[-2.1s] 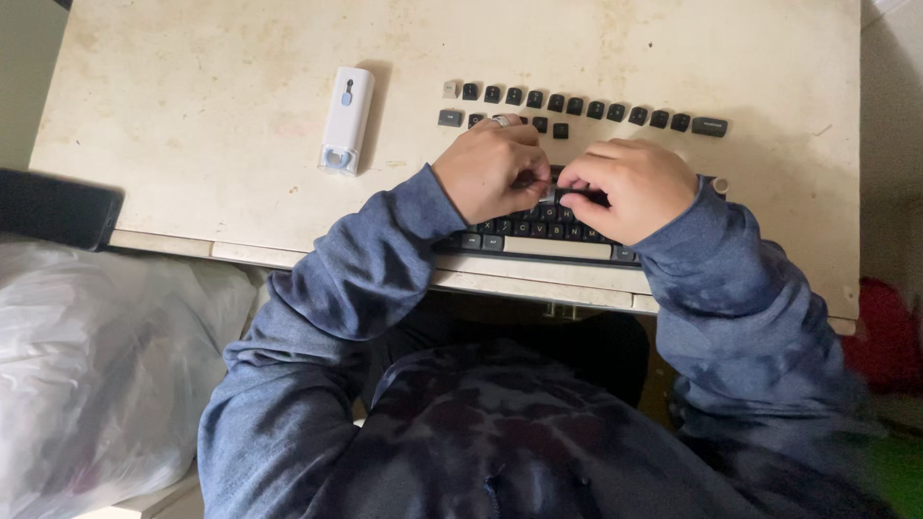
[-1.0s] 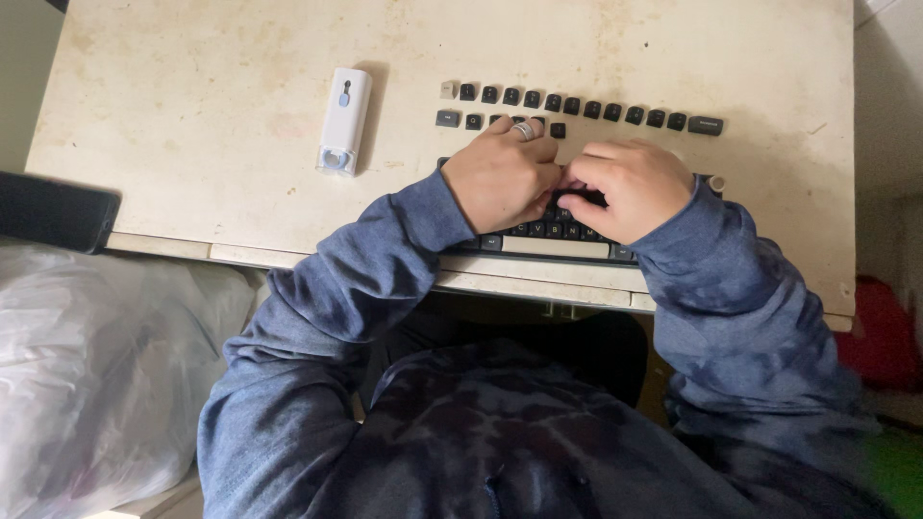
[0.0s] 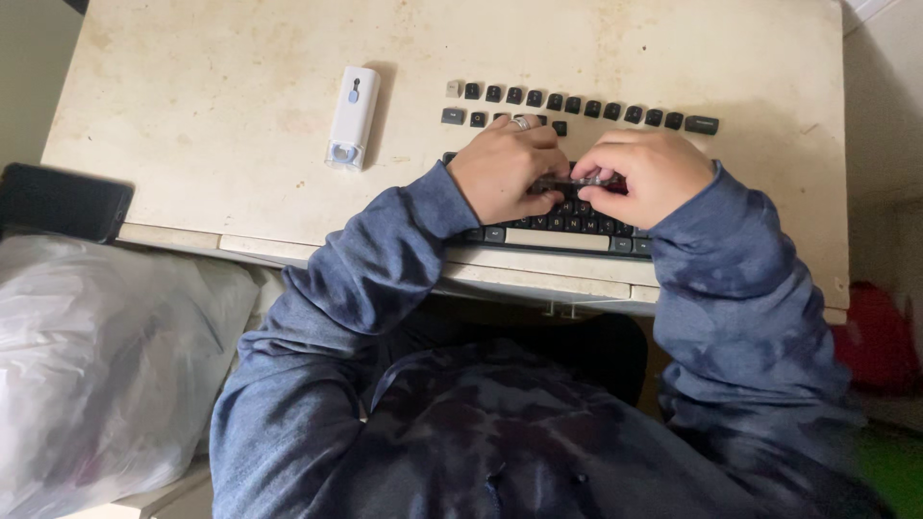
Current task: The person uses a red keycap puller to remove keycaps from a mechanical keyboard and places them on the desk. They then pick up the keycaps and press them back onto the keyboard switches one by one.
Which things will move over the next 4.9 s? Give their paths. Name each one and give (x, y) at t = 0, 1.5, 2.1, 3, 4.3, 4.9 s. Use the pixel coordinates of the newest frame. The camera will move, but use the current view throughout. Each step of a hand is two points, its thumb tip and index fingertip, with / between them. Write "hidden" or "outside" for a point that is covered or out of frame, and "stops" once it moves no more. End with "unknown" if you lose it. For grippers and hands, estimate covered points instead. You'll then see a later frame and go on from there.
red keycap puller: (588, 182) (582, 159) (568, 173) (567, 169) (573, 149) (587, 140)
left hand: (551, 201)/(552, 178) (561, 180)/(559, 168) (552, 183)/(547, 177) (548, 185)/(557, 171) (544, 180)/(545, 158) (533, 169)/(551, 143)
right hand: (585, 194)/(582, 177) (579, 175)/(579, 144) (577, 178)/(563, 145) (576, 172)/(562, 141) (580, 146)/(589, 148) (588, 145)/(603, 120)

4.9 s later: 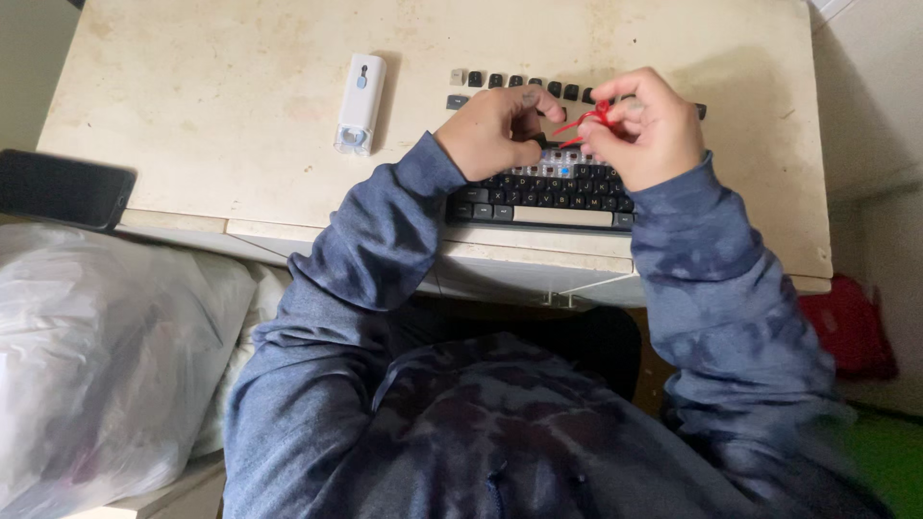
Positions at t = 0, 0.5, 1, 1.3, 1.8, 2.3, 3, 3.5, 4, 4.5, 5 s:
red keycap puller: (588, 121) (562, 169) (558, 161) stops
black square keycap: (539, 140) (555, 137) (555, 137) (566, 124) (558, 111) (560, 112) (565, 114) (561, 109) (560, 100) (555, 109) (555, 109)
left hand: (533, 154)/(550, 128) (547, 149)/(557, 130) (542, 140)/(541, 135) (541, 135)/(539, 126) (496, 89)/(492, 85) (496, 86)/(492, 85) (489, 80)/(489, 77) (462, 113)/(466, 104) (439, 106)/(445, 93) (461, 65)/(469, 55) (434, 39)/(441, 38)
right hand: (587, 130)/(602, 105) (569, 156)/(575, 130) (552, 153)/(560, 128) (565, 136)/(569, 112) (567, 111)/(562, 103) (545, 111)/(546, 93) (568, 101)/(567, 90) (589, 133)/(583, 122) (562, 103)/(566, 93) (624, 51)/(620, 36) (563, 87)/(566, 69)

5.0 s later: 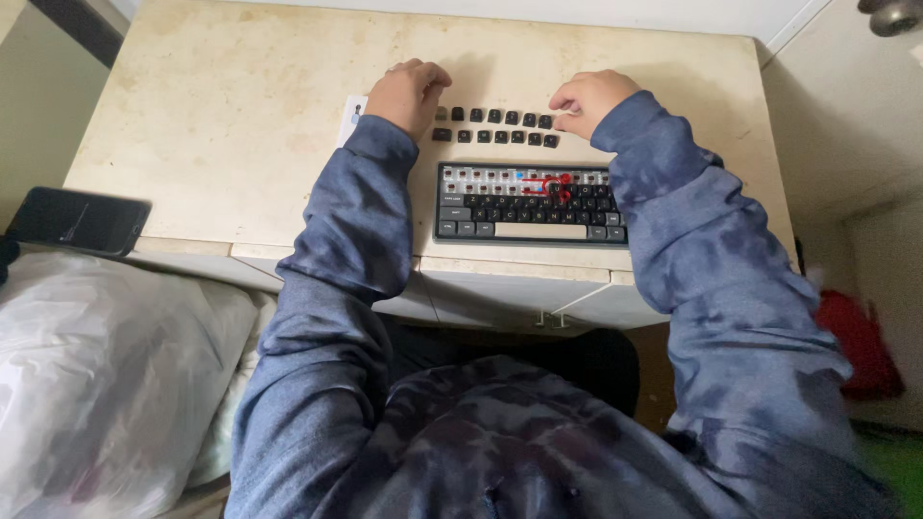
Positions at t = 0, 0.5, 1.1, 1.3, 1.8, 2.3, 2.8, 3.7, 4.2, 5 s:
left hand: (436, 84)/(442, 83) (444, 109)/(456, 95) stops
right hand: (557, 123)/(558, 107) (549, 125)/(547, 114) (534, 126)/(538, 109) (534, 128)/(537, 115) (524, 127)/(527, 107) (520, 122)/(522, 106) (550, 131)/(554, 119) (565, 126)/(566, 103) (586, 129)/(591, 117) (602, 132)/(610, 119)

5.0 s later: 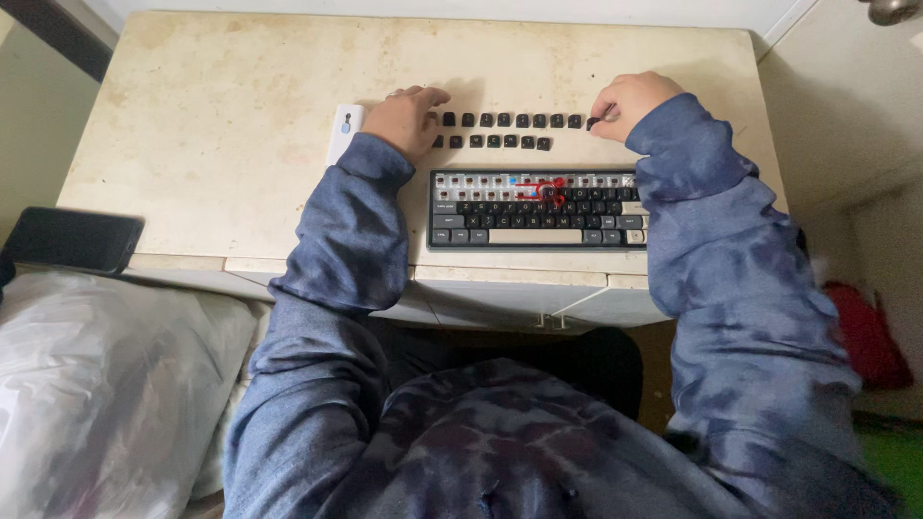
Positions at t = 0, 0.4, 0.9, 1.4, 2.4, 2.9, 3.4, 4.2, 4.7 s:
left hand: (428, 117)/(441, 98) (428, 115)/(443, 99) (427, 118)/(445, 98) (427, 121)/(443, 100) (431, 122)/(445, 100) (431, 119)/(444, 101) (429, 122)/(443, 101) (472, 130)/(460, 136) (496, 176)/(497, 164)
right hand: (593, 132)/(600, 119) (594, 131)/(600, 117) (617, 133)/(622, 120) (622, 138)/(624, 115) (648, 136)/(651, 123) (617, 134)/(617, 119) (632, 134)/(635, 114) (589, 163)/(585, 143) (555, 199)/(556, 180)

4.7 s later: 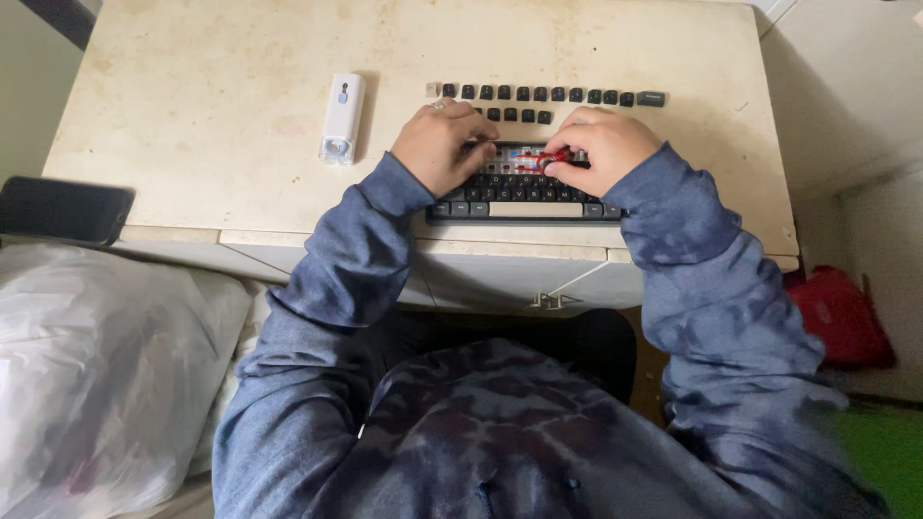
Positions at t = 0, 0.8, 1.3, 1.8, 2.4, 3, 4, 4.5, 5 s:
red keycap puller: (549, 159) (548, 180) (548, 181) (568, 164) (556, 162) (557, 164) (570, 159) stops
left hand: (489, 149)/(490, 136) (432, 106)/(429, 104) (457, 120)/(454, 119) (534, 176)/(534, 164) (545, 167)/(538, 159) (534, 172)/(537, 160) (535, 175)/(538, 163) (535, 173)/(538, 158) (537, 171)/(532, 149)
right hand: (550, 173)/(551, 153) (540, 120)/(542, 108) (549, 181)/(555, 161) (559, 173)/(562, 159) (560, 175)/(565, 165) (566, 181)/(570, 171) (560, 177)/(558, 158) (564, 171)/(560, 152) (561, 171)/(559, 146)

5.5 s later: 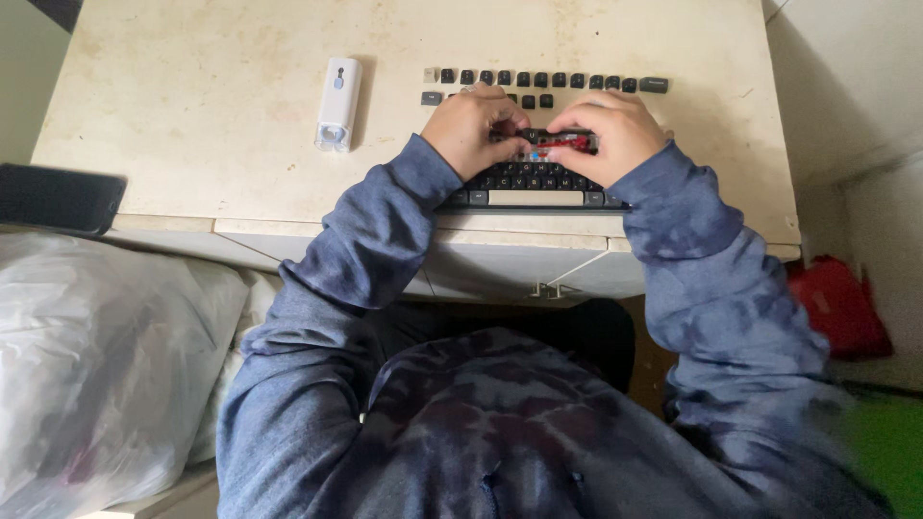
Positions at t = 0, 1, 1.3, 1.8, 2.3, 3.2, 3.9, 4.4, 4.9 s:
black square keycap: (531, 136) (561, 99) (559, 99) (557, 100) hidden hidden hidden hidden hidden
left hand: (525, 150)/(520, 128) (452, 87)/(447, 85) (439, 75)/(433, 77) (411, 98)/(409, 88) (406, 98)/(408, 88) (415, 100)/(414, 92) (414, 100)/(415, 92) (415, 101)/(414, 93) (422, 101)/(416, 87)
right hand: (552, 152)/(555, 129) (571, 105)/(572, 93) (567, 107)/(569, 94) (562, 98)/(562, 76) (493, 106)/(487, 89) (456, 106)/(455, 85) (455, 103)/(457, 90) (458, 94)/(456, 82) (469, 105)/(470, 89)

